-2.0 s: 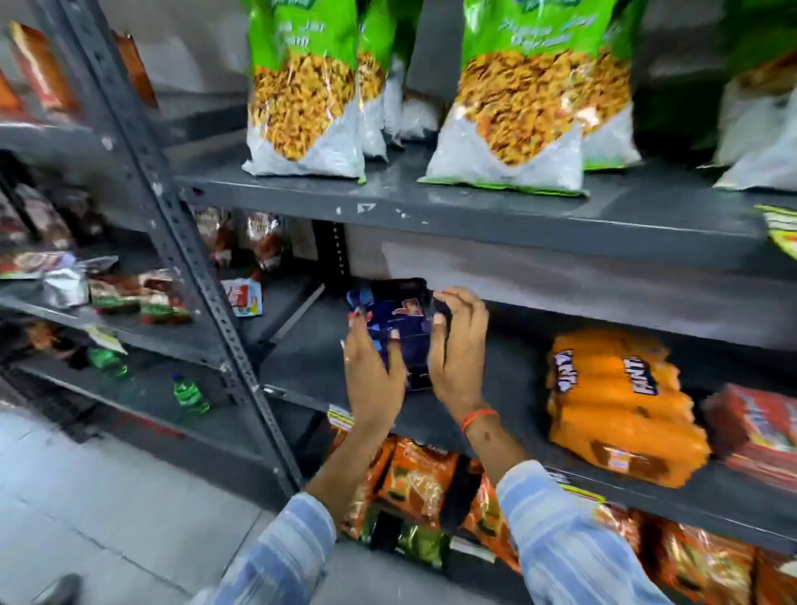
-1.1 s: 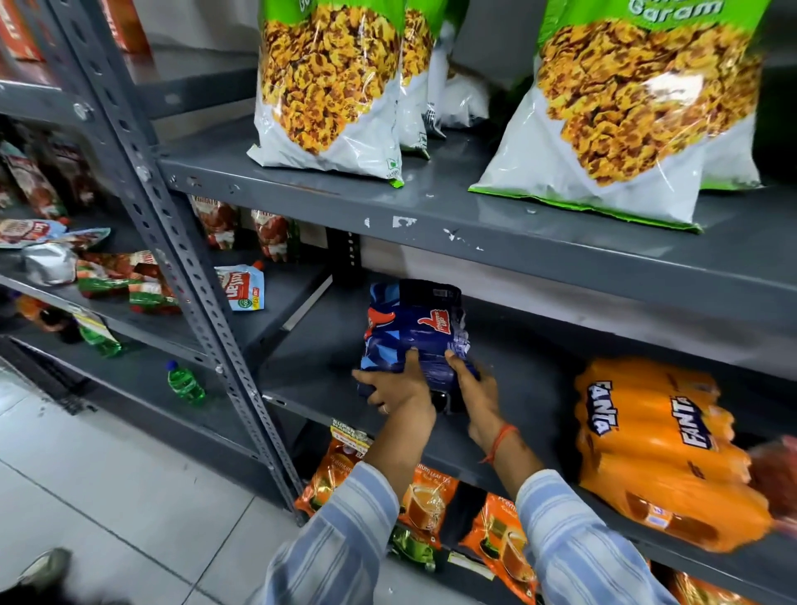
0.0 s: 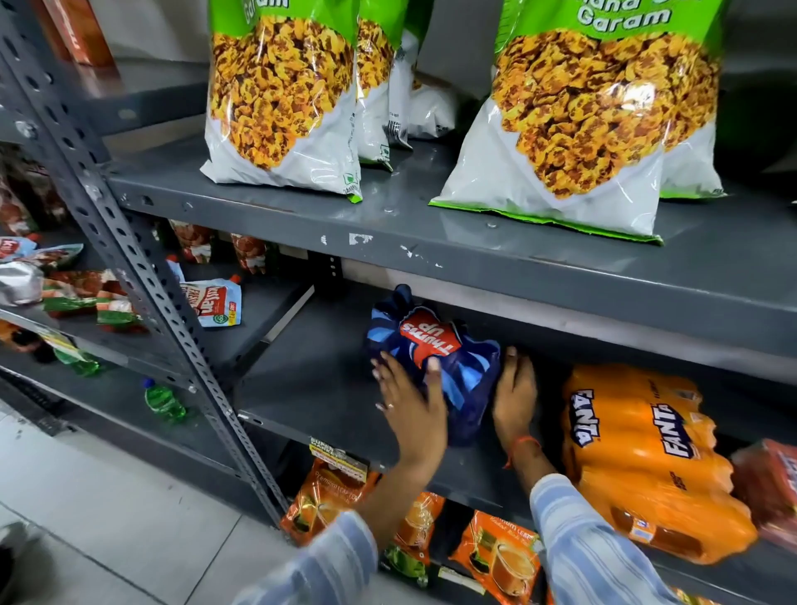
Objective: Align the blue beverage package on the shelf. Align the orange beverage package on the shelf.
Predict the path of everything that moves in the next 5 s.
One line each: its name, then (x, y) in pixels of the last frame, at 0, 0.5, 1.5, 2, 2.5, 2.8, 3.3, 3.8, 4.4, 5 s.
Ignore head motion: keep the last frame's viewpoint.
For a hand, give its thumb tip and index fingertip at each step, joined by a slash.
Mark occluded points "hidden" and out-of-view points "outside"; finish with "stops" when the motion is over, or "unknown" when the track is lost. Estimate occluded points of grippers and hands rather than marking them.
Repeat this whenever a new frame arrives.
blue Thums Up bottle pack: (433, 362) (416, 355) (381, 349) (367, 381) (366, 382) (368, 384) (357, 385) stops
orange Fanta bottle pack: (648, 459) (648, 459) (648, 459) (648, 459) (648, 459) (648, 459) (648, 459) (636, 451) (638, 446) (631, 447)
left hand: (447, 361)/(391, 352) (418, 368)/(390, 336) (332, 358)/(320, 345) (309, 384)/(300, 368) (306, 385)/(297, 368) (330, 384)/(283, 346) (574, 439)/(504, 382) (604, 451)/(580, 455) (617, 436)/(587, 397) (733, 486)/(572, 423)
right hand: (512, 353)/(501, 356) (470, 383)/(456, 402) (444, 323)/(424, 336) (437, 369)/(425, 369) (437, 377)/(428, 377) (438, 376)/(429, 372) (587, 399)/(603, 384) (687, 447)/(681, 442) (720, 412)/(706, 402) (737, 423)/(695, 416)

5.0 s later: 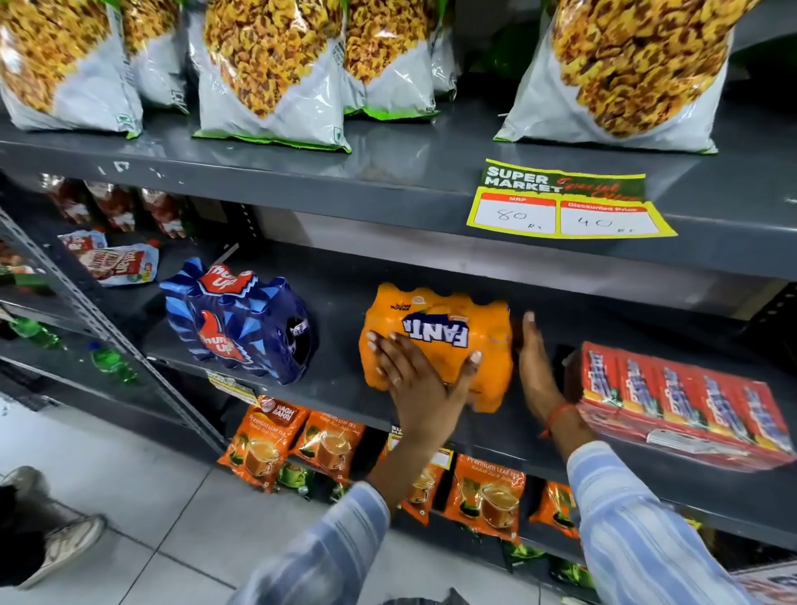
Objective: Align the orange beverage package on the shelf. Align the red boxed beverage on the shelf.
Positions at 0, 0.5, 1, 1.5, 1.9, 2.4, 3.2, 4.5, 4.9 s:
orange Fanta bottle pack: (436, 346) (418, 339) (410, 329) (403, 344) (394, 353) (373, 353) (365, 352) stops
red juice carton multipack: (679, 407) (679, 407) (679, 407) (679, 407) (679, 407) (679, 407) (679, 407) (607, 400) (599, 387)
left hand: (475, 358)/(393, 332) (411, 322)/(408, 302) (418, 356)/(349, 332) (345, 362)/(338, 337) (329, 364)/(326, 339) (311, 361)/(300, 351) (466, 348)/(424, 304) (616, 390)/(581, 386) (592, 383)/(577, 377)
right hand: (525, 321)/(510, 322) (452, 376)/(450, 396) (472, 332)/(470, 323) (468, 308)/(450, 316) (460, 328)/(451, 329) (439, 329)/(435, 328) (518, 342)/(531, 321) (766, 389)/(768, 433) (756, 379)/(756, 413)

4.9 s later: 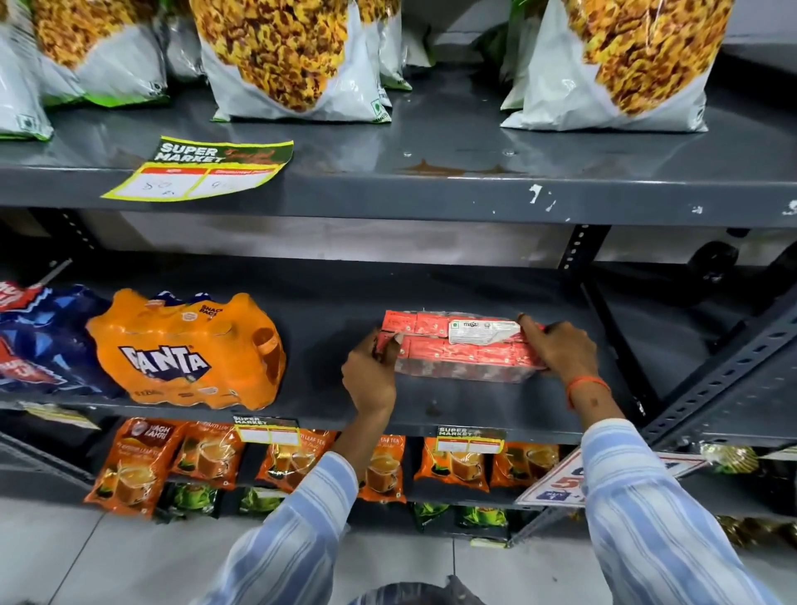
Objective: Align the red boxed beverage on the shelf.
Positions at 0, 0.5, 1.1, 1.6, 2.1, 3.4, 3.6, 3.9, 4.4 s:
red juice carton multipack: (458, 346) (457, 360) (450, 344) (448, 347) (432, 357) (405, 349) (397, 357) (371, 368) (370, 368)
left hand: (394, 338)/(388, 336) (382, 378)/(366, 355) (424, 364)/(425, 337) (409, 358)/(398, 366) (375, 381)/(347, 349) (366, 387)/(331, 351) (321, 391)/(315, 379) (287, 393)/(288, 393) (289, 388)/(285, 384)
right hand: (521, 311)/(534, 340) (518, 364)/(532, 372) (460, 388)/(466, 406) (490, 327)/(506, 330) (491, 364)/(508, 373) (458, 309)/(455, 307) (451, 336)/(458, 336) (427, 359)/(437, 358) (426, 363)/(439, 358)

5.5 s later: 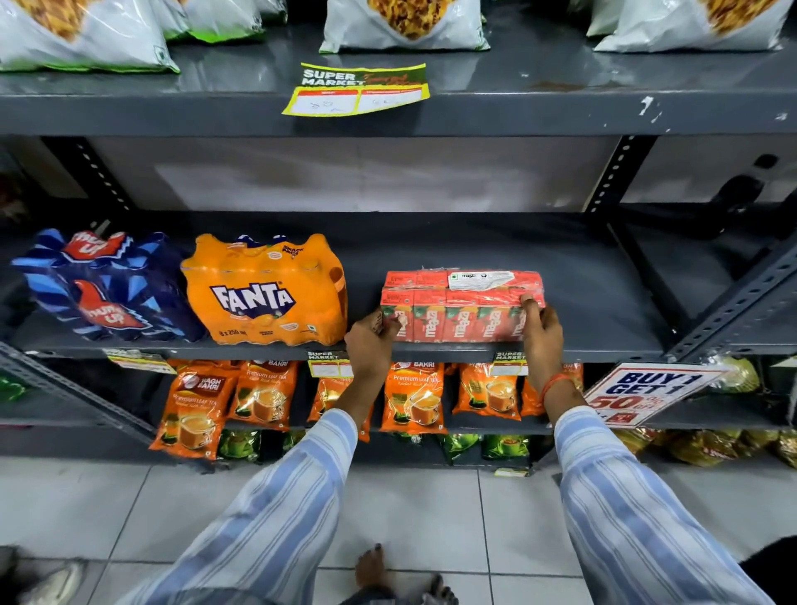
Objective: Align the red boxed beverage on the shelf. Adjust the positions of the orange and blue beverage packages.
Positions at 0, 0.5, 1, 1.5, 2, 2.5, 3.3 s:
orange Fanta bottle pack: (265, 289) (265, 289) (272, 288) (299, 288) (294, 287) (307, 289) (307, 289)
red juice carton multipack: (462, 306) (482, 308) stops
left hand: (395, 320)/(392, 318) (304, 304)/(286, 268) (234, 307)/(187, 279) (262, 306)/(219, 278) (249, 300)/(212, 275) (143, 289)/(75, 263) (89, 292)/(51, 276)
right hand: (528, 298)/(522, 302) (352, 281)/(391, 259) (300, 294)/(330, 275) (328, 291)/(356, 275) (321, 291)/(352, 276) (157, 268)/(197, 234) (143, 296)/(187, 273)

